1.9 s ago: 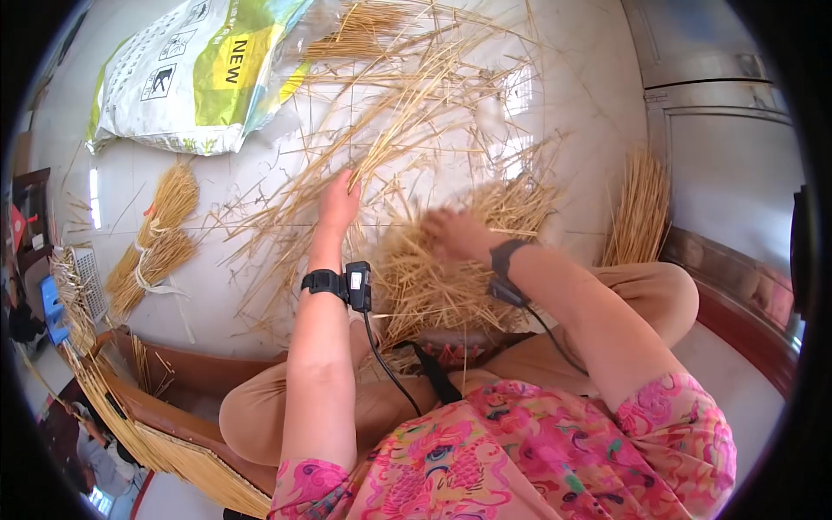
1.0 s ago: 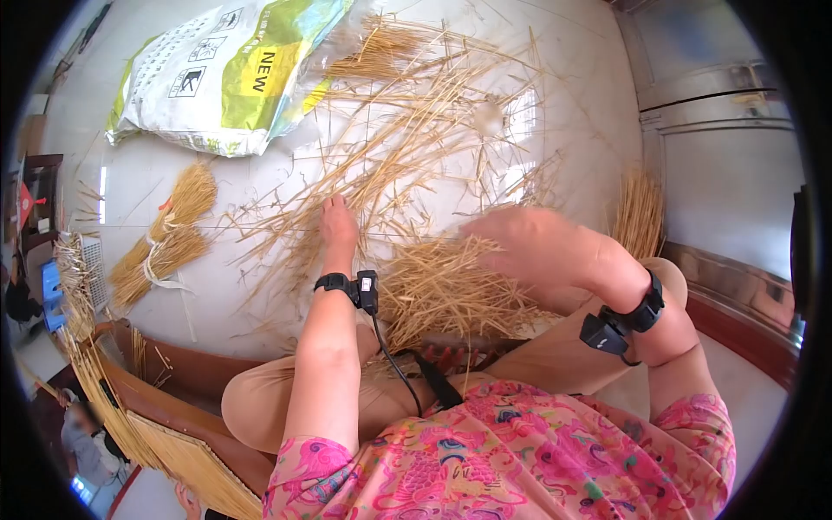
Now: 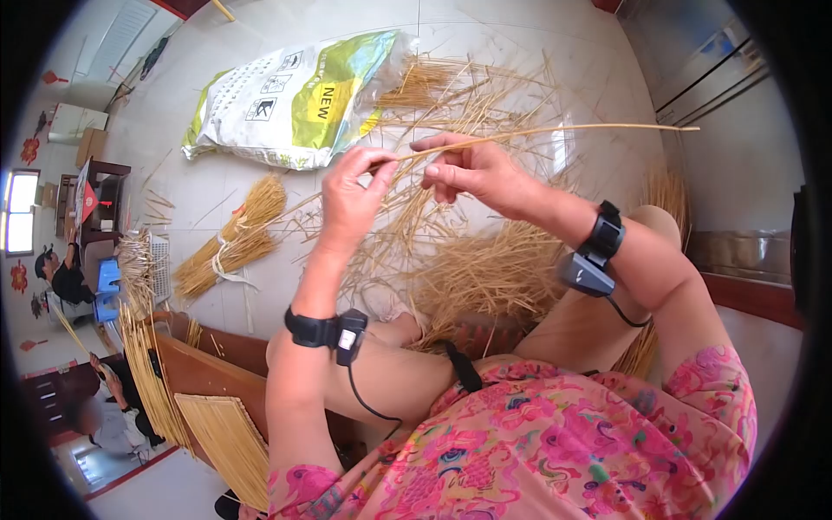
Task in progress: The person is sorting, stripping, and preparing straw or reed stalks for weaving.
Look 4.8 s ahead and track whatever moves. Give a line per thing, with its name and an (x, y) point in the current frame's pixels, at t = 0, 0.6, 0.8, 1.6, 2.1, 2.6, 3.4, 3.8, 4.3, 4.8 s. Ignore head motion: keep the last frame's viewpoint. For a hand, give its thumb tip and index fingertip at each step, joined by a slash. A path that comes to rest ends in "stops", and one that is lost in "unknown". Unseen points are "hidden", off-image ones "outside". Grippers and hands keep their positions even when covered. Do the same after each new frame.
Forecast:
long straw stalk: (462, 144) (491, 85) (504, 87) (477, 123) (484, 128) (481, 127) (475, 127) (484, 124) (493, 122) (481, 124)
left hand: (394, 166)/(393, 159) (434, 182)/(440, 183) (473, 170)/(484, 180) (463, 180)/(470, 190) (469, 181)/(473, 189) (467, 181)/(479, 186) (470, 182)/(482, 183) (466, 185)/(489, 187) (465, 183)/(466, 192) (465, 180)/(470, 192)
right hand: (431, 166)/(419, 167) (594, 44)/(578, 46) (485, 143)/(475, 150) (473, 175)/(475, 180) (475, 178)/(480, 181) (474, 177)/(481, 181) (474, 176)/(482, 182) (474, 179)/(476, 186) (477, 176)/(479, 177) (475, 177)/(476, 179)

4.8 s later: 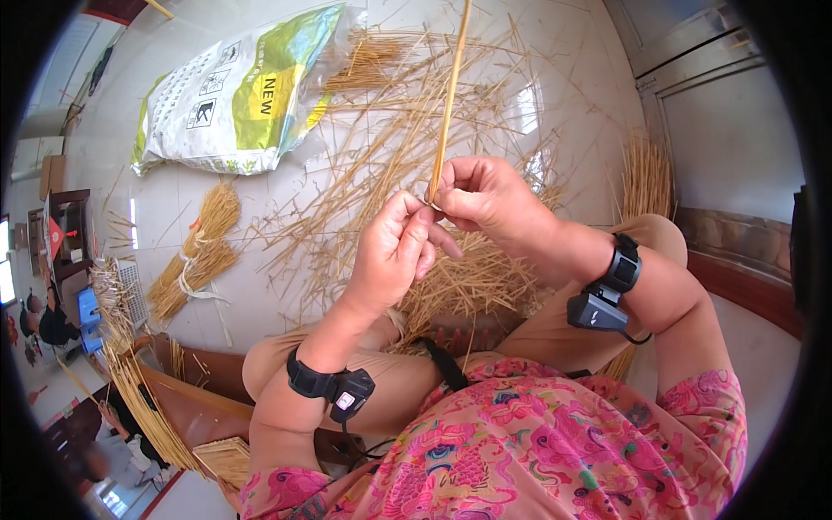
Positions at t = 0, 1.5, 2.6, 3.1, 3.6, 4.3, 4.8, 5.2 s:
long straw stalk: (443, 130) (434, 142) (406, 141) (344, 132) (407, 125) (488, 81) (478, 77) (532, 90)
left hand: (426, 208)/(433, 220) (421, 207)/(440, 218) (395, 193)/(411, 210) (349, 179)/(370, 193) (396, 197)/(413, 215) (444, 226)/(452, 228) (397, 199)/(399, 192) (406, 190)/(403, 177)
right hand: (439, 204)/(440, 205) (437, 200)/(443, 211) (461, 141)/(465, 148) (513, 217)/(513, 212) (422, 168)/(425, 176) (497, 45)/(483, 57) (482, 72)/(473, 85) (425, 173)/(417, 181)

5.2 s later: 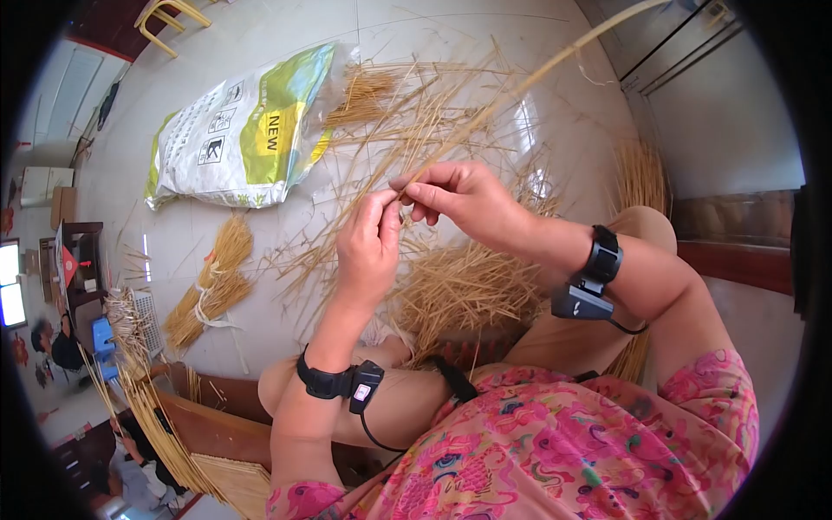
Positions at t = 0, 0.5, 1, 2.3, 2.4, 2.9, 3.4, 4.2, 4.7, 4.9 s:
long straw stalk: (497, 105) (467, 122) (491, 114) (473, 116) (473, 117) (463, 119) stops

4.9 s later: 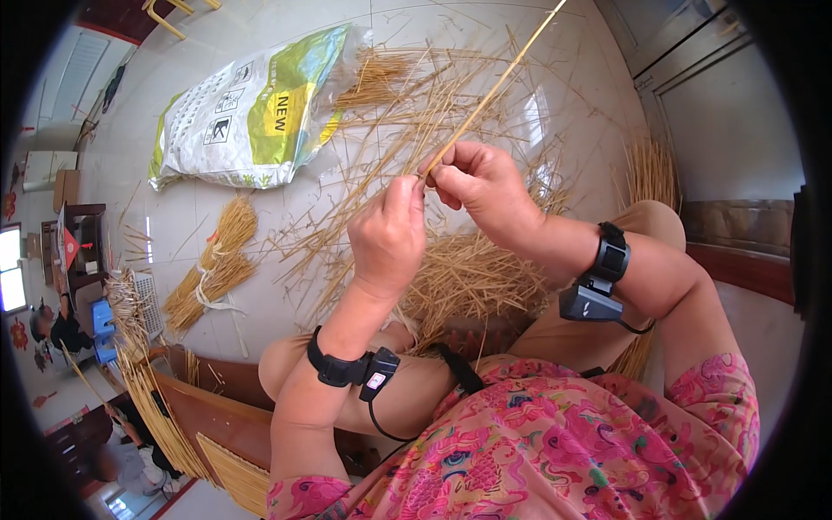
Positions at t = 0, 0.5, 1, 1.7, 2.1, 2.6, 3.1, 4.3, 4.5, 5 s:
long straw stalk: (487, 97) (480, 98) (477, 95) (466, 88) (455, 79) (467, 82) (469, 81) (400, 76) (448, 77) (471, 81)
left hand: (416, 187)/(413, 183) (420, 184)/(415, 187) (408, 185)/(407, 192) (403, 187)/(405, 192) (394, 182)/(396, 189) (404, 185)/(416, 189) (405, 181)/(412, 183) (385, 166)/(402, 177) (408, 173)/(420, 185) (408, 181)/(405, 182)
right hand: (435, 172)/(425, 174) (435, 176)/(438, 185) (477, 88)/(463, 92) (477, 79)/(481, 89) (476, 251)/(462, 239) (468, 92)/(463, 98) (467, 96)/(459, 99) (436, 190)/(445, 186) (440, 117)/(433, 120) (457, 120)/(454, 130)

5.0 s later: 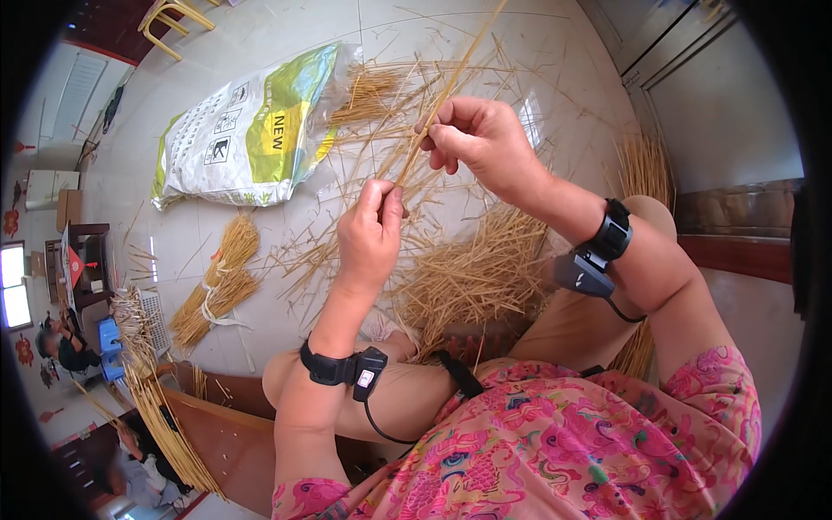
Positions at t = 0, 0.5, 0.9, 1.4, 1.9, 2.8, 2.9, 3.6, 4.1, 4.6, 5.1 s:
long straw stalk: (446, 94) (451, 100) (457, 98) (415, 93) (430, 97) (443, 98) (444, 98) (427, 99) (453, 99) (403, 97) (466, 100)
left hand: (394, 192)/(392, 193) (396, 196)/(396, 194) (399, 198)/(401, 197) (378, 188)/(384, 193) (395, 194)/(395, 194) (404, 198)/(403, 198) (405, 199)/(404, 198) (397, 195)/(402, 203) (408, 199)/(410, 205) (375, 189)/(386, 199) (388, 189)/(387, 187)
right hand: (434, 131)/(431, 141) (433, 132)/(435, 144) (434, 140)/(440, 148) (435, 263)/(443, 264) (413, 168)/(413, 173) (422, 164)/(419, 172) (422, 165)/(420, 171) (409, 168)/(413, 172) (417, 169)/(422, 180) (427, 243)/(443, 228) (411, 163)/(408, 167)

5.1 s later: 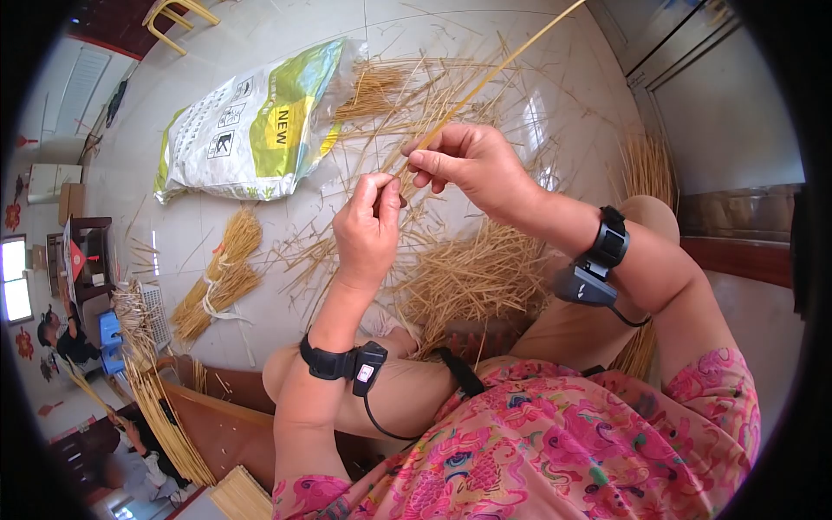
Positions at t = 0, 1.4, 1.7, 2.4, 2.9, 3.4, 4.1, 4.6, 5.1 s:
long straw stalk: (471, 95) (423, 99) (427, 97) (397, 99) (453, 95) (470, 99) stops
left hand: (392, 183)/(390, 181) (389, 189)/(390, 192) (397, 189)/(402, 196) (385, 190)/(390, 197) (395, 188)/(393, 189) (395, 193)/(388, 192) (403, 196)/(396, 195) stops
right hand: (415, 157)/(412, 161) (406, 203)/(410, 197) (408, 173)/(409, 181) (446, 258)/(463, 243) (410, 165)/(411, 170) (411, 175)/(416, 185) (419, 174)/(414, 182) (420, 171)/(413, 181) (418, 167)/(418, 181)

